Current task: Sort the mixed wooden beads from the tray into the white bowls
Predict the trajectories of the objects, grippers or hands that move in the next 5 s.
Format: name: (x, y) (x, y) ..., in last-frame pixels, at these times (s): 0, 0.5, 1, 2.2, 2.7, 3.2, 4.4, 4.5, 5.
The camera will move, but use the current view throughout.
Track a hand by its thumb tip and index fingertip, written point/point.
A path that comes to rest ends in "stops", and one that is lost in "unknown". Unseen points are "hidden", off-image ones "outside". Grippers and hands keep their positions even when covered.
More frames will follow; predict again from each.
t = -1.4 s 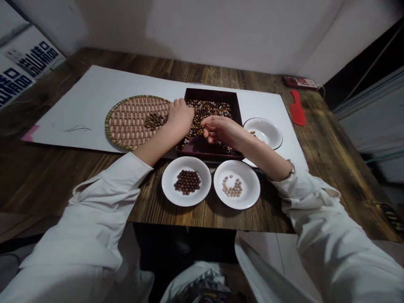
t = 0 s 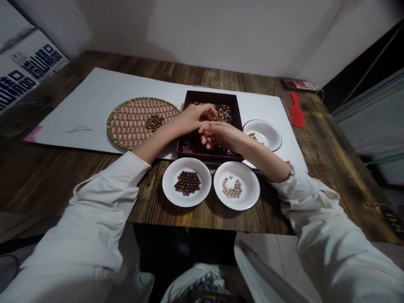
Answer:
left hand: (211, 125)/(217, 118) (212, 126)/(217, 119) (213, 127)/(216, 126) (215, 126)/(214, 127) (216, 125)/(215, 127) (214, 127)/(216, 128) (212, 125)/(214, 126) (213, 125)/(213, 126) (208, 114)/(215, 117)
right hand: (200, 128)/(201, 132) (194, 146)/(194, 151) (194, 146)/(194, 152) (196, 139)/(194, 144) (197, 140)/(194, 143) (197, 141)/(194, 143) stops

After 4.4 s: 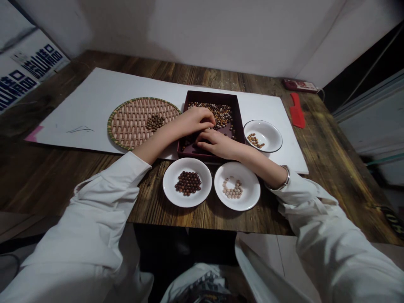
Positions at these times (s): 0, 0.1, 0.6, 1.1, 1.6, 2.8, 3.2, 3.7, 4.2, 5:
left hand: (213, 126)/(214, 126) (213, 125)/(214, 126) (208, 114)/(215, 117) (212, 118)/(214, 120) (212, 109)/(208, 120) (199, 109)/(207, 115) (193, 105)/(199, 106) (195, 105)/(196, 100) (194, 107)/(195, 107) (194, 107)/(194, 106)

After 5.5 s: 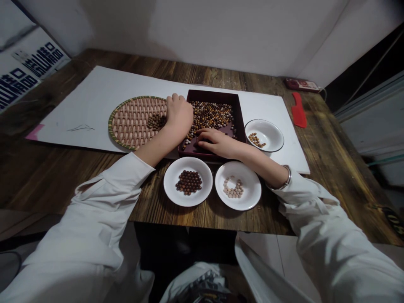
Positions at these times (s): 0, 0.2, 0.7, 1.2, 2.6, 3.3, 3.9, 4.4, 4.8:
left hand: (194, 107)/(195, 106) (196, 106)/(197, 104) (196, 107)/(194, 102) (191, 106)/(190, 104) stops
right hand: (197, 143)/(194, 144) (197, 143)/(195, 145) (197, 143)/(195, 145) (197, 144)/(195, 146) (206, 146)/(195, 148) (208, 148)/(198, 152) (205, 150)/(199, 154) (202, 144)/(198, 146) (200, 140)/(199, 142)

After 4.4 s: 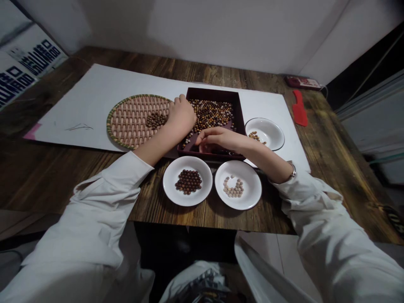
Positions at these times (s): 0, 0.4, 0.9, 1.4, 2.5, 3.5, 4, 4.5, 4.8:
small brown wooden bead: (197, 144) (197, 141) (196, 140) (196, 141) (195, 138) (197, 133) hidden hidden hidden
right hand: (202, 143)/(198, 145) (199, 139)/(198, 141) (198, 142)/(198, 141) (200, 149)/(197, 141) (202, 149)/(198, 139) (199, 139)/(198, 134) (209, 130)/(201, 131) (215, 130)/(201, 130) (210, 125)/(208, 127)

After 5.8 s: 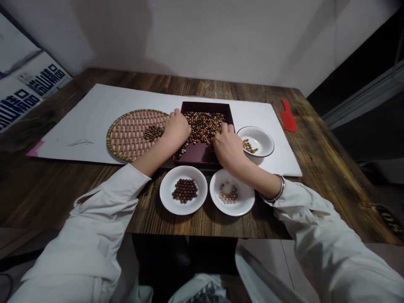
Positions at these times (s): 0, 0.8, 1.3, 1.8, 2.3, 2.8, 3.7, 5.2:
left hand: (188, 125)/(181, 116) (189, 125)/(181, 114) (189, 125)/(181, 115) (189, 125)/(181, 113) (187, 125)/(179, 117) (179, 122)/(177, 119) stops
right hand: (218, 136)/(213, 139) (219, 136)/(226, 135) (221, 136)/(228, 132) (213, 139)/(218, 133) (225, 136)/(229, 132) (242, 129)/(238, 127) (246, 120)/(245, 116) (234, 116)/(233, 116)

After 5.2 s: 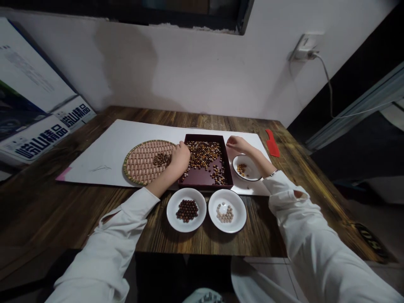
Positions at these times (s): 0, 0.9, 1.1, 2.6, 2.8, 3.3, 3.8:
left hand: (182, 150)/(182, 148) (182, 150)/(183, 147) (182, 150)/(183, 147) (197, 160)/(197, 157) (195, 157)/(197, 157) (196, 157)/(196, 158) (202, 161)/(202, 161)
right hand: (228, 145)/(227, 144) (241, 154)/(244, 155) (241, 156)/(243, 157) (241, 159)/(242, 162) (234, 161)/(231, 162) (217, 173)/(218, 179) (217, 174)/(218, 179)

